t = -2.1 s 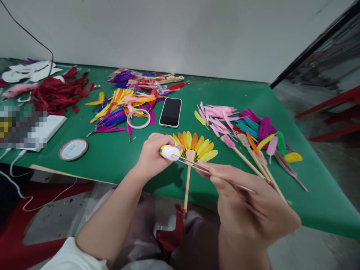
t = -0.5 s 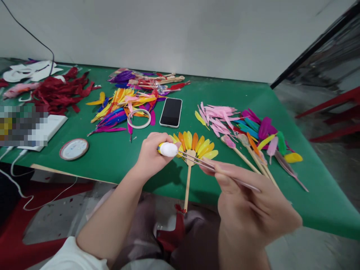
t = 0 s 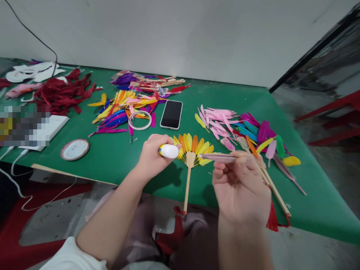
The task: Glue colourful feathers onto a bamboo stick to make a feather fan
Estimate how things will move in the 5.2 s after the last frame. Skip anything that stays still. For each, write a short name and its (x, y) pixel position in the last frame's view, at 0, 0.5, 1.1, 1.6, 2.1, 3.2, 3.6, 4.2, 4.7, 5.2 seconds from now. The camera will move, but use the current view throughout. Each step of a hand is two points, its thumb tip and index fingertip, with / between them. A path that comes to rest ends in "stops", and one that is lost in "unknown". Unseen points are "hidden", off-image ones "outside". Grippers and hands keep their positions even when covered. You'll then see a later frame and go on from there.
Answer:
glue bottle with yellow label and white top: (168, 151) (162, 146) (151, 134) (154, 136) (157, 136) (173, 141) stops
metal tweezers: (218, 157) (223, 148) (192, 147) (187, 147) (188, 147) (189, 148) (191, 150) (195, 146) stops
left hand: (178, 147)/(170, 152) (172, 141)/(164, 146) (162, 131)/(156, 136) (165, 133)/(158, 138) (166, 134)/(160, 139) (175, 145)/(176, 143) (174, 148)/(177, 143) stops
right hand: (237, 157)/(235, 155) (229, 148)/(229, 146) (188, 145)/(185, 145) (185, 146)/(182, 145) (185, 146)/(183, 145) (186, 147)/(183, 145) (186, 148)/(183, 145) (196, 146)/(194, 143) stops

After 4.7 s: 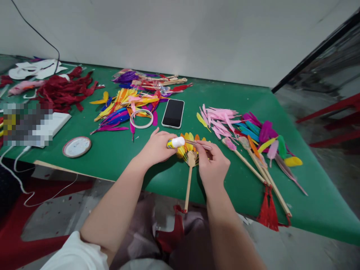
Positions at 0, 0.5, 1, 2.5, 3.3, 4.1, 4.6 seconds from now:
glue bottle with yellow label and white top: (175, 143) (175, 142) (151, 127) (138, 122) (140, 122) (142, 122) (164, 144)
metal tweezers: (199, 145) (198, 144) (201, 143) (180, 144) (173, 152) (174, 151) (203, 150)
left hand: (174, 149)/(179, 143) (175, 147)/(180, 143) (164, 127)/(163, 127) (153, 122)/(151, 127) (154, 123)/(153, 128) (155, 123)/(154, 128) (167, 144)/(166, 144)
right hand: (199, 144)/(196, 142) (200, 144)/(196, 142) (205, 141)/(203, 139) (170, 145)/(168, 142) (165, 154)/(163, 152) (167, 152)/(167, 152) (200, 146)/(202, 147)

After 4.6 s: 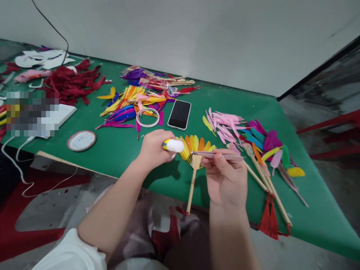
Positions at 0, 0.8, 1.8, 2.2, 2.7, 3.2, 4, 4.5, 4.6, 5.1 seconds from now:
glue bottle with yellow label and white top: (173, 146) (177, 151) (174, 123) (179, 127) (179, 130) (180, 131) (182, 135) stops
metal tweezers: (217, 155) (223, 167) (226, 140) (202, 141) (200, 142) stops
left hand: (176, 146)/(176, 145) (179, 148)/(180, 148) (177, 129)/(179, 128) (178, 134)/(185, 132) (179, 138)/(183, 133) (180, 139)/(183, 134) (181, 144)/(185, 135) (182, 144)/(184, 138) stops
right hand: (215, 151)/(216, 152) (208, 161)/(218, 159) (214, 138)/(216, 137) (197, 140)/(195, 142) (193, 142)/(193, 144) stops

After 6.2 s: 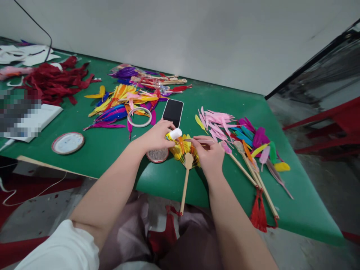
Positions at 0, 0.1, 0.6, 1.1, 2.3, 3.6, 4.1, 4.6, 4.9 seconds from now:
glue bottle with yellow label and white top: (173, 134) (173, 134) (146, 108) (137, 105) (148, 110) (148, 110) (160, 137) (176, 151) (174, 151)
metal tweezers: (200, 141) (201, 141) (203, 138) (183, 147) (173, 153) (173, 152) (239, 154) (275, 193) (280, 199)
left hand: (173, 143)/(176, 140) (173, 142)/(177, 139) (160, 109)/(160, 113) (151, 104)/(151, 110) (158, 110)/(157, 115) (159, 110)/(158, 115) (167, 124)/(165, 127) (183, 134)/(182, 138) (182, 134)/(182, 137)
right hand: (193, 139)/(193, 139) (194, 138)/(194, 138) (196, 136)/(198, 133) (176, 147)/(175, 145) (167, 155)/(165, 156) (168, 154)/(168, 154) (226, 148)/(235, 145) (231, 177)/(251, 172) (235, 180)/(254, 175)

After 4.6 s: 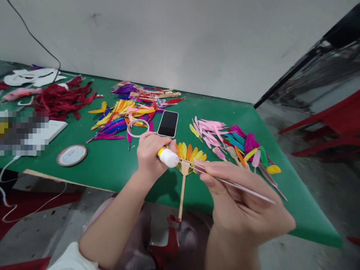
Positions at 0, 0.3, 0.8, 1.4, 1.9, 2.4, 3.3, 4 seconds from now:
metal tweezers: (226, 180) (229, 184) (230, 183) (229, 183) (227, 183) (226, 182) (226, 186) (224, 189)
right hand: (203, 173)/(209, 166) (206, 175)/(211, 168) (206, 174)/(211, 168) (203, 175)/(208, 168) (201, 174)/(207, 168) (200, 173)/(207, 169) (200, 175)/(205, 169) (198, 178)/(200, 173)

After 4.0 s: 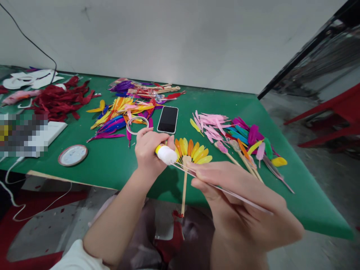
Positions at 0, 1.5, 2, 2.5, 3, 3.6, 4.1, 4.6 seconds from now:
metal tweezers: (223, 187) (222, 171) (219, 165) (220, 161) (221, 160) (221, 160) (222, 162) (222, 163)
left hand: (171, 139)/(170, 141) (172, 137)/(170, 141) (177, 139)/(175, 143) (182, 144)/(179, 146) stops
right hand: (196, 176)/(196, 171) (198, 165)/(206, 157) (197, 160)/(208, 152) (199, 157)/(209, 150) (203, 156)/(211, 151) stops

